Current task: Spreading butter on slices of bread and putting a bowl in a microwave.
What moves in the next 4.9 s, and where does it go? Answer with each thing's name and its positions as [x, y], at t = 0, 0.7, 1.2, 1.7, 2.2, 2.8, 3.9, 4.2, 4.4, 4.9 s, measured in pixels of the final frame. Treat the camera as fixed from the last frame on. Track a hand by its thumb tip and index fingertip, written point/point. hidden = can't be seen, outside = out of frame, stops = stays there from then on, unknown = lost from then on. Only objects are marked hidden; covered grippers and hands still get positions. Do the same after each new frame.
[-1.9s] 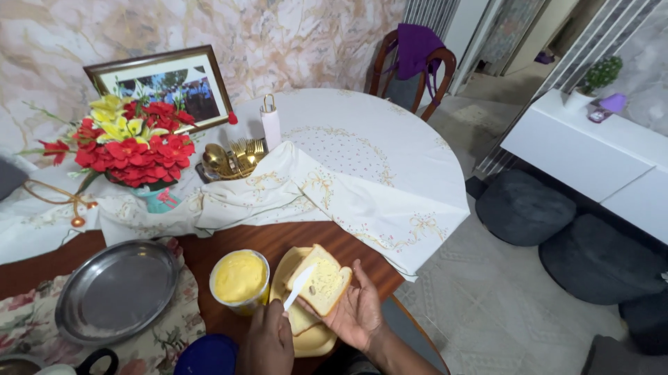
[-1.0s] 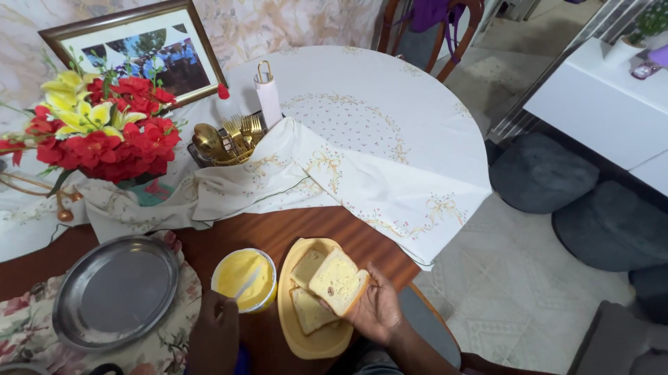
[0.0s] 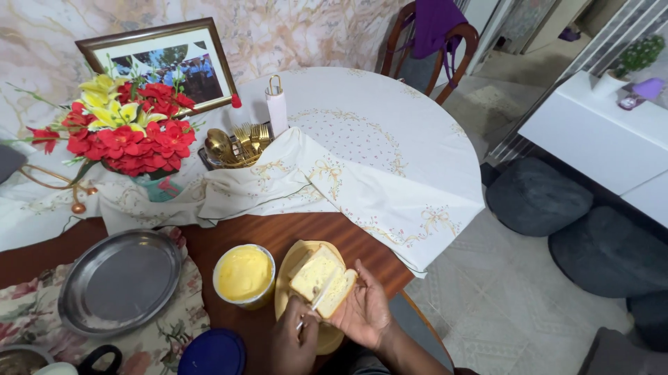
white plastic knife: [318, 299] [243, 283] [251, 291] [292, 281] [323, 295] [305, 295] [317, 309] [310, 281] [339, 296] [321, 306]
buttered bread slice with a hole: [324, 281] [331, 282] [329, 277] [321, 280] [324, 275] [336, 262] [341, 261] [334, 267] [334, 266] [343, 262]
left hand: [306, 311]/[305, 310] [236, 286]/[232, 288] [234, 299]/[230, 309] [288, 296]/[280, 302] [312, 303]/[306, 303] [295, 326]/[290, 325] [299, 336]/[294, 340] [304, 300]/[299, 305] [326, 311]/[319, 307] [305, 322]/[300, 326]
right hand: [360, 259]/[318, 264] [365, 260]/[327, 261] [363, 256]/[324, 258] [356, 257]/[316, 259] [361, 255]/[319, 260] [375, 247]/[331, 246] [380, 246]/[337, 242] [373, 251]/[327, 252] [372, 250]/[327, 250] [381, 248]/[336, 246]

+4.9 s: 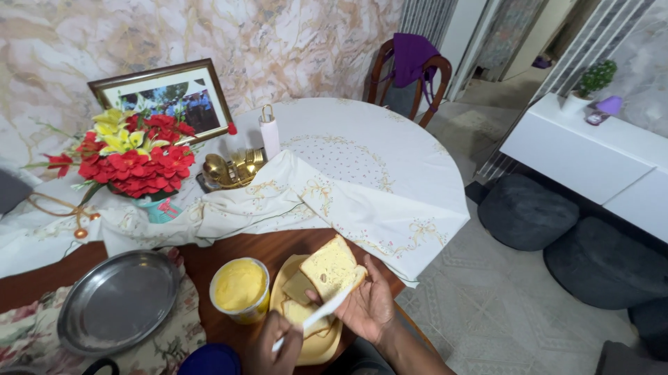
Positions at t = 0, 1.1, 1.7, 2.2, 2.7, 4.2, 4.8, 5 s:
white plastic knife: [315, 317] [322, 311] [308, 312] [318, 287] [311, 313] [243, 291] [239, 317] [226, 300]
buttered bread slice with a hole: [333, 269] [336, 273] [332, 272] [325, 271] [339, 271] [345, 283] [334, 276] [327, 275]
left hand: [299, 333]/[295, 337] [293, 344]/[309, 318] [291, 329]/[294, 326] [298, 337]/[307, 300] [288, 346]/[298, 318] [230, 321]/[231, 313] [226, 329]/[226, 319] [211, 322]/[214, 324]
right hand: [368, 254]/[326, 254] [375, 256]/[329, 259] [371, 256]/[325, 261] [361, 254]/[315, 262] [376, 255]/[333, 258] [377, 257]/[348, 268] [368, 251]/[331, 263] [359, 253]/[324, 263]

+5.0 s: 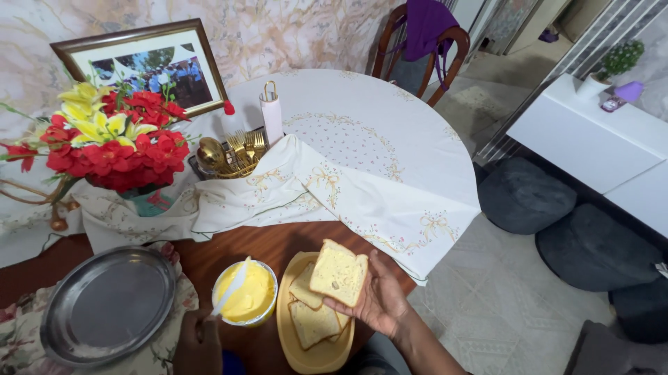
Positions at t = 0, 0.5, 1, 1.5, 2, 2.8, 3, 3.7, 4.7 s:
white plastic knife: [229, 292] [289, 282] [296, 275] [249, 303] [289, 276] [298, 268] [303, 267] [319, 272] [309, 283]
buttered bread slice with a hole: [339, 273] [318, 281] [322, 278] [325, 276] [322, 278] [326, 272] [329, 271] [322, 267] [323, 265]
left hand: [214, 315]/[216, 316] [285, 314]/[280, 287] [291, 330]/[289, 299] [239, 314]/[240, 298] [271, 301]/[276, 277] [288, 299]/[287, 270] [296, 312]/[296, 278] [312, 307]/[310, 281] [312, 296]/[307, 302]
right hand: [375, 251]/[335, 259] [355, 255]/[314, 262] [357, 253]/[316, 260] [362, 254]/[323, 259] [360, 257]/[319, 261] [366, 251]/[322, 255] stops

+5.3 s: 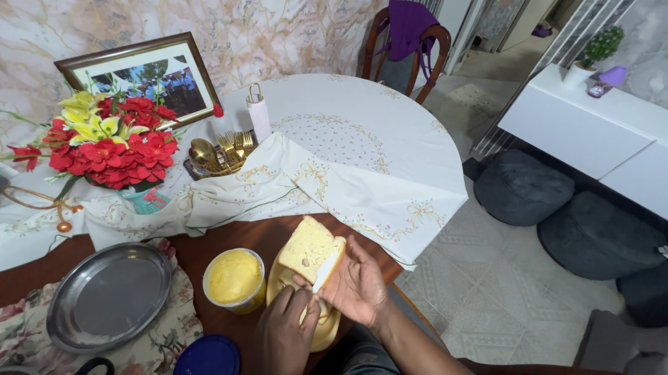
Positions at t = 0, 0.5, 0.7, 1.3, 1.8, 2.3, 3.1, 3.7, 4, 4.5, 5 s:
white plastic knife: [319, 280] [309, 292] [297, 290] [302, 289] [314, 304] [290, 294] [299, 292] [201, 274] [225, 293] [228, 297] [274, 288]
left hand: [314, 300]/[309, 292] [309, 300]/[304, 299] [293, 299]/[286, 301] [298, 311]/[294, 307] [304, 314]/[299, 314] [273, 303]/[273, 314] [299, 328]/[294, 326] [206, 290]/[201, 292] [208, 286]/[204, 290] [223, 298]/[219, 304] [260, 302]/[257, 308]
right hand: [351, 234]/[306, 238] [358, 232]/[310, 238] [367, 227]/[315, 232] [362, 229]/[312, 233] [365, 228]/[312, 234] [360, 227]/[308, 234] [356, 229]/[309, 235] [365, 233]/[318, 236] [364, 235]/[316, 241] [364, 236]/[317, 242] [363, 239]/[314, 248]

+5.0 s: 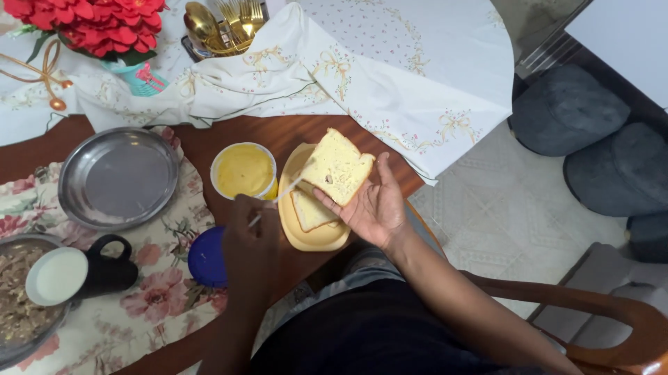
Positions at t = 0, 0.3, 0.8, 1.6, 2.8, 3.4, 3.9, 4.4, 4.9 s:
white plastic knife: [284, 192] [299, 211] [289, 194] [291, 191] [333, 181] [322, 206] [324, 183] [330, 183] [338, 184]
buttered bread slice with a hole: [337, 167] [338, 167] [337, 168] [333, 167] [325, 161] [336, 152] [333, 152] [335, 155] [331, 163]
left hand: [269, 204]/[265, 210] [290, 222]/[281, 221] [277, 208]/[273, 218] [285, 216]/[283, 216] [331, 216]/[329, 208] [310, 217]/[304, 212] [307, 200]/[305, 203] unknown
right hand: [389, 150]/[331, 155] [389, 151]/[332, 155] [386, 150]/[327, 155] [383, 148]/[324, 156] [374, 145]/[319, 145] [387, 137]/[334, 139] [383, 137]/[329, 139] [382, 143]/[333, 143] [374, 149]/[328, 145]

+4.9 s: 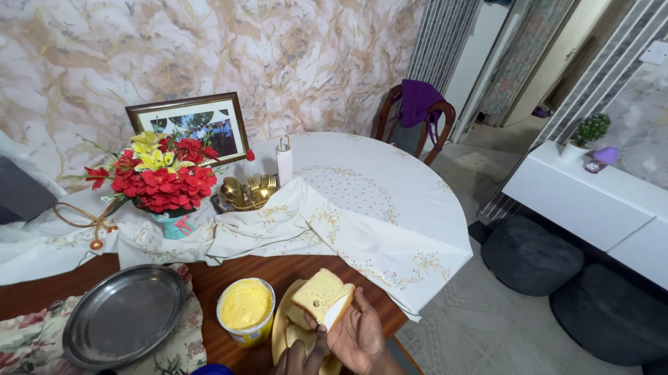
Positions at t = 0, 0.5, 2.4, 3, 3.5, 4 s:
white plastic knife: [330, 318] [305, 330] [302, 307] [305, 311] [335, 316] [320, 333]
buttered bread slice with a hole: [324, 298] [332, 295] [334, 330] [327, 348] [330, 331] [332, 339]
left hand: [318, 353]/[321, 331] [297, 356]/[298, 340] [305, 349]/[308, 343] [299, 334]/[298, 338] [324, 341]/[323, 341] [303, 347]/[302, 349]
right hand: [357, 285]/[321, 282] [368, 284]/[331, 281] [362, 313]/[337, 318] [348, 327]/[332, 333] [346, 324]/[327, 325] [343, 317]/[328, 327]

